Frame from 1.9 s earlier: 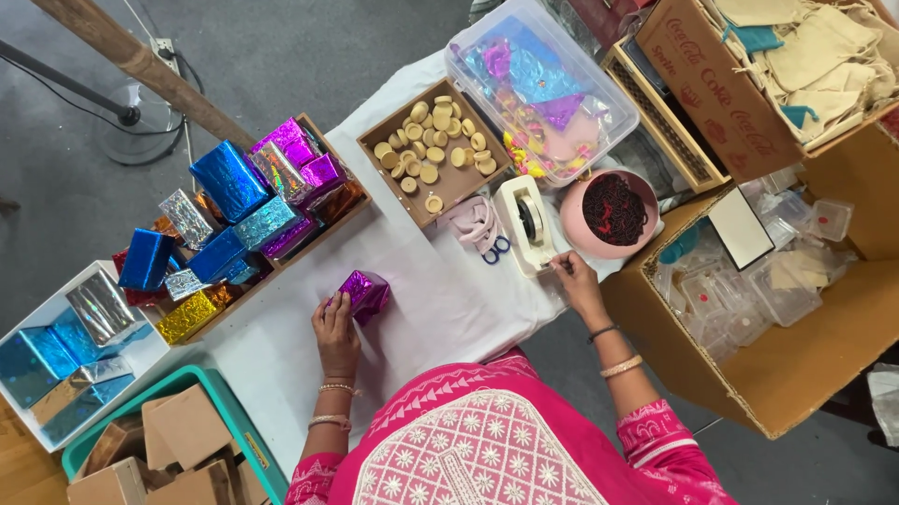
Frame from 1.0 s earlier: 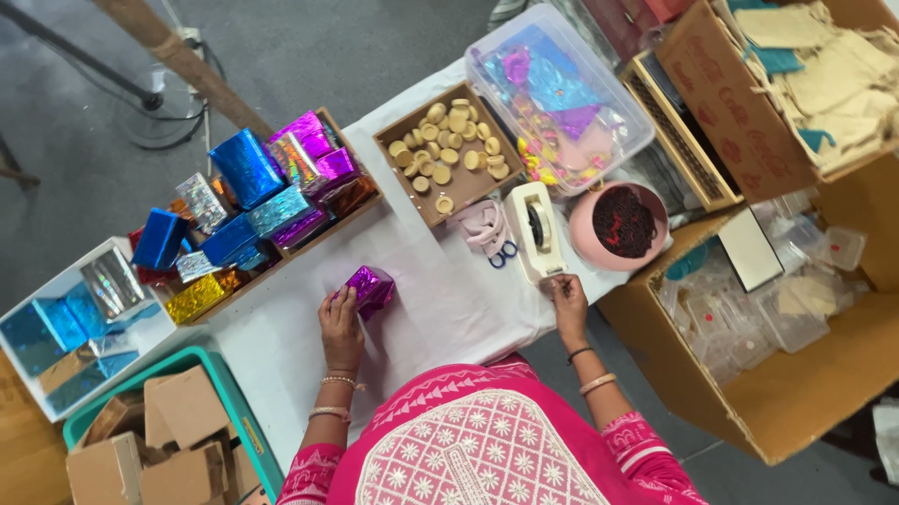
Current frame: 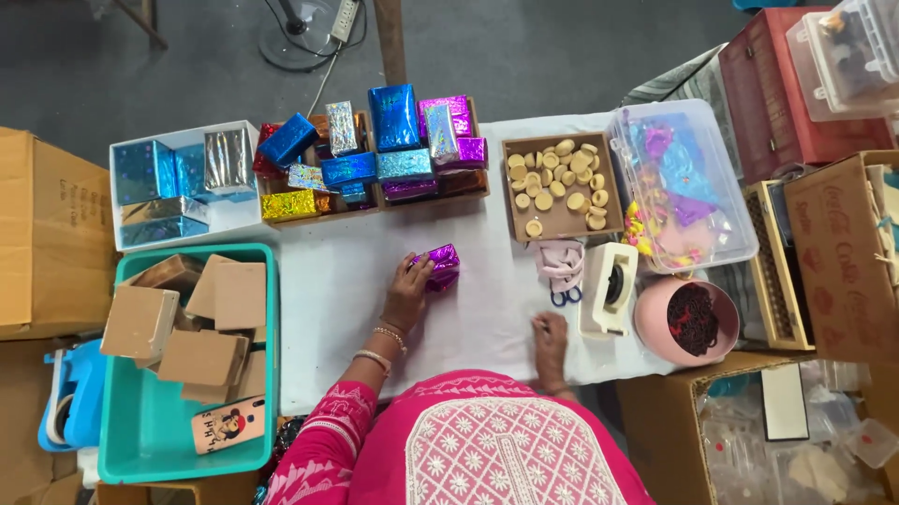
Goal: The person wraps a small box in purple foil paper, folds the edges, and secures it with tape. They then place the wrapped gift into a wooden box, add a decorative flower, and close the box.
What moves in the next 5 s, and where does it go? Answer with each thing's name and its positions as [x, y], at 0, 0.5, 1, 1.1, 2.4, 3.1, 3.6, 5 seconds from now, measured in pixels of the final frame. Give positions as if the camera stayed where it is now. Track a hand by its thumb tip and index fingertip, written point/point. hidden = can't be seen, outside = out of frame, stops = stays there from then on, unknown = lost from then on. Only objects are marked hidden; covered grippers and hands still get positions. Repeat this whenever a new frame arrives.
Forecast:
small box wrapped in purple foil: [440, 267] [433, 273] [432, 271] [433, 270] [444, 263] [455, 260] [453, 253] [455, 243]
left hand: [420, 284]/[431, 261] [422, 286]/[432, 262] [423, 285]/[432, 263] [423, 285]/[432, 263] [445, 280]/[434, 241] [426, 276]/[421, 258] [443, 268]/[435, 236] [442, 257]/[437, 236]
right hand: [533, 321]/[537, 318] [435, 259]/[444, 257] [436, 262]/[442, 254] [437, 262]/[443, 243] [448, 269]/[457, 248] [466, 276]/[465, 260] [455, 269]/[462, 236] [454, 278]/[447, 261]

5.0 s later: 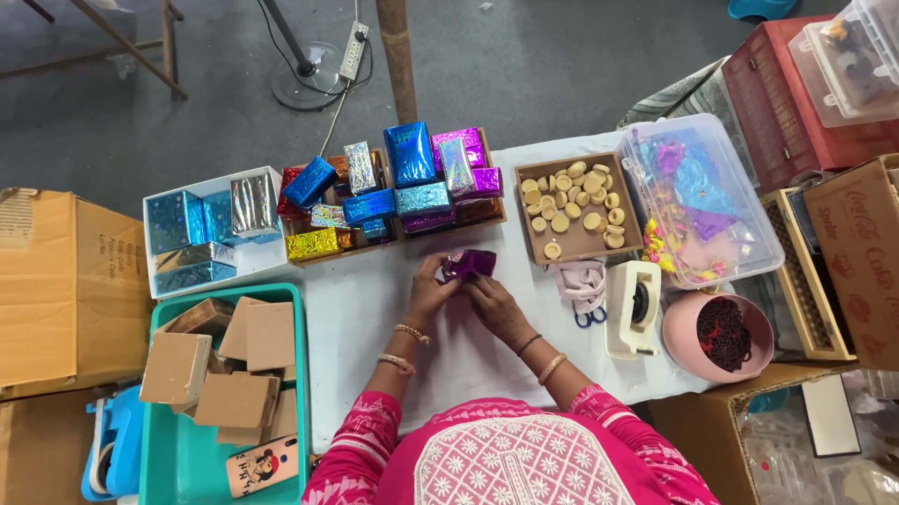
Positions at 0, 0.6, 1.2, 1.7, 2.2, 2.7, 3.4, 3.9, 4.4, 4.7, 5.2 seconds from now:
left hand: [458, 279]/[453, 259] [452, 280]/[464, 259] [459, 268]/[470, 261] [460, 256]/[467, 253] [468, 266]/[473, 256] [461, 262]/[459, 255] [460, 274]/[463, 263] [449, 272]/[449, 271] [462, 261]/[446, 251] [439, 263]/[443, 263] [449, 261]/[438, 262]

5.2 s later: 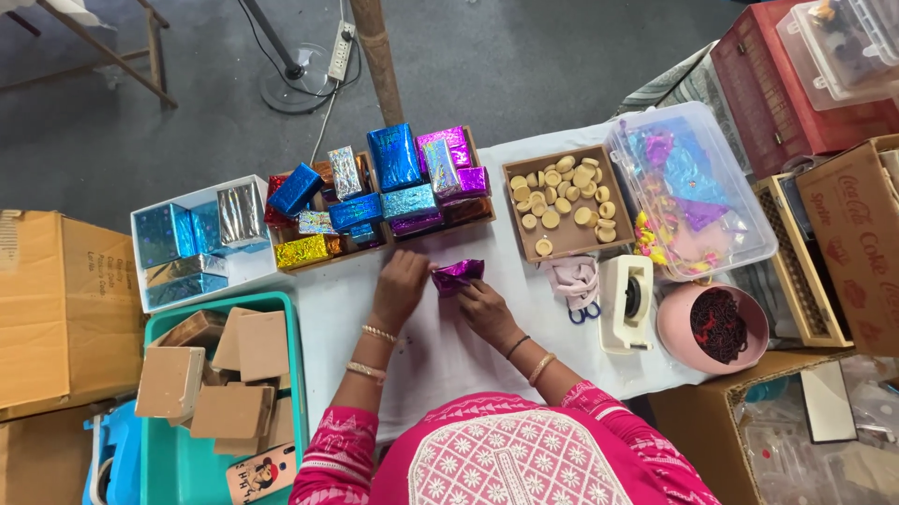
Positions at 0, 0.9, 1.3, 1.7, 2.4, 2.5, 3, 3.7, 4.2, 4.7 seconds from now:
left hand: [436, 267]/[426, 269] [445, 295]/[453, 280] [444, 295]/[453, 277] [445, 293]/[455, 277] [448, 288]/[454, 270] [449, 286]/[452, 266] [440, 286]/[420, 271] [448, 276]/[445, 271] [459, 292]/[455, 275] [462, 301]/[461, 281]
right hand: [463, 305]/[461, 299] [478, 287]/[478, 276] [472, 278]/[477, 265] [471, 270]/[474, 265] [464, 273]/[468, 260] [461, 278]/[464, 266] [461, 277]/[451, 266] [459, 277]/[452, 263] [460, 279]/[453, 260] [449, 261]/[453, 242]

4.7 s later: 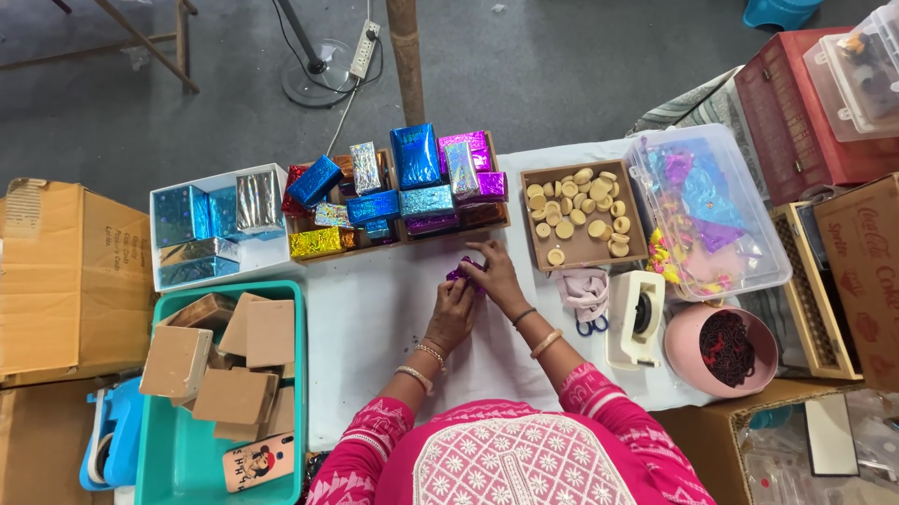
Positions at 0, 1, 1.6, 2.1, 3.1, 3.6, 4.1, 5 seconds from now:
left hand: [475, 302]/[475, 282] [474, 309]/[471, 281] [469, 293]/[463, 269] [470, 284]/[465, 278] [472, 298]/[474, 284] stops
right hand: [465, 261]/[471, 242] [475, 272]/[484, 254] [483, 278]/[487, 267] [478, 282]/[480, 261] [480, 272]/[480, 262] [487, 259]/[482, 256] [480, 265]/[475, 258] [480, 276]/[484, 255]

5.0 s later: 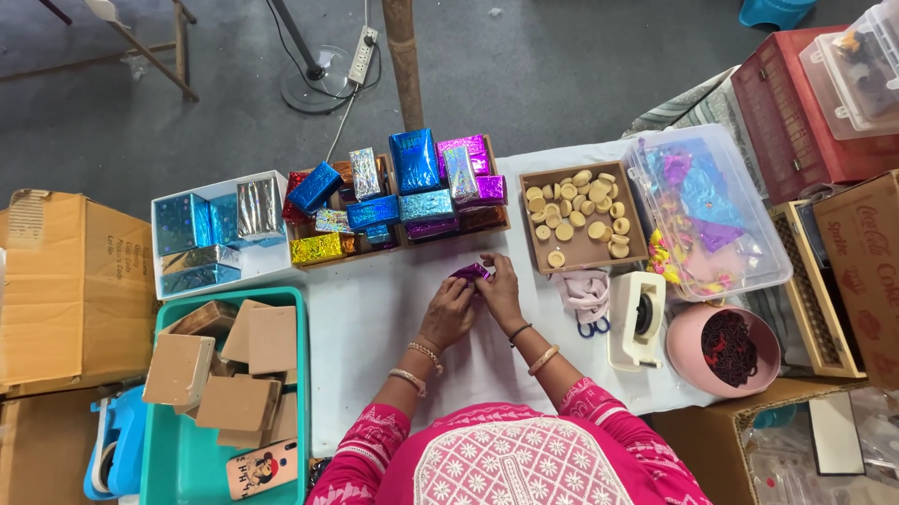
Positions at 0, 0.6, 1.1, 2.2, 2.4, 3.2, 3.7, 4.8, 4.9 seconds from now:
left hand: [470, 306]/[471, 288] [463, 277]/[464, 268] [459, 276]/[462, 271] [467, 294]/[465, 286] [465, 296]/[466, 285] [451, 311]/[466, 278] [453, 305]/[466, 278] [454, 289]/[467, 267] [454, 289]/[467, 267]
right hand: [479, 277]/[483, 256] [481, 278]/[477, 264] [481, 274]/[476, 273] [480, 295]/[482, 287] [485, 301]/[477, 281] [488, 306]/[476, 281] [507, 321]/[500, 295] [655, 335]/[656, 336] [657, 335]/[660, 338]

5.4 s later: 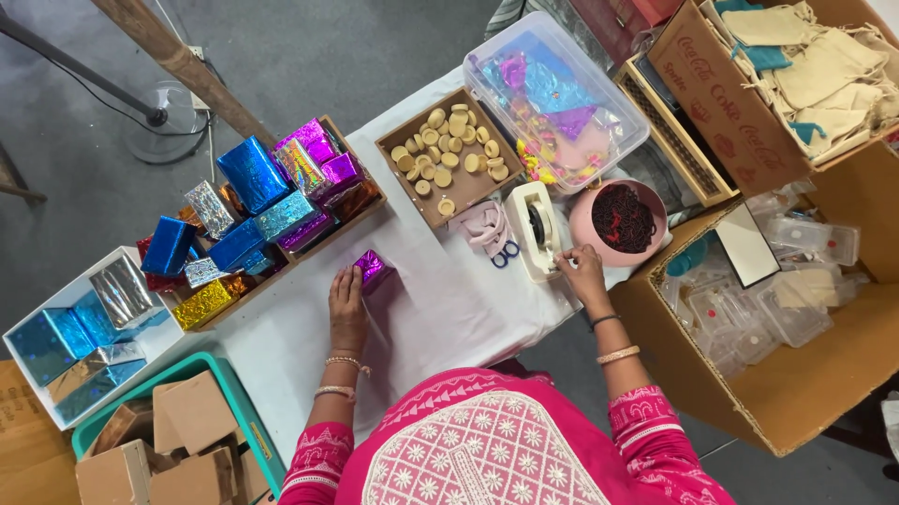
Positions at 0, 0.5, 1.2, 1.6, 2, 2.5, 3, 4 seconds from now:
left hand: [355, 293]/[357, 266] [353, 293]/[355, 266] [351, 300]/[355, 267] [355, 307]/[358, 276] [356, 306]/[358, 278] [356, 307]/[358, 281] stops
right hand: [555, 259]/[559, 258] [558, 265]/[567, 260] [561, 278]/[564, 276] [569, 283]/[572, 283] [566, 285]/[569, 287] [531, 309]/[536, 305] [377, 274]/[384, 270] [376, 281]/[378, 258]

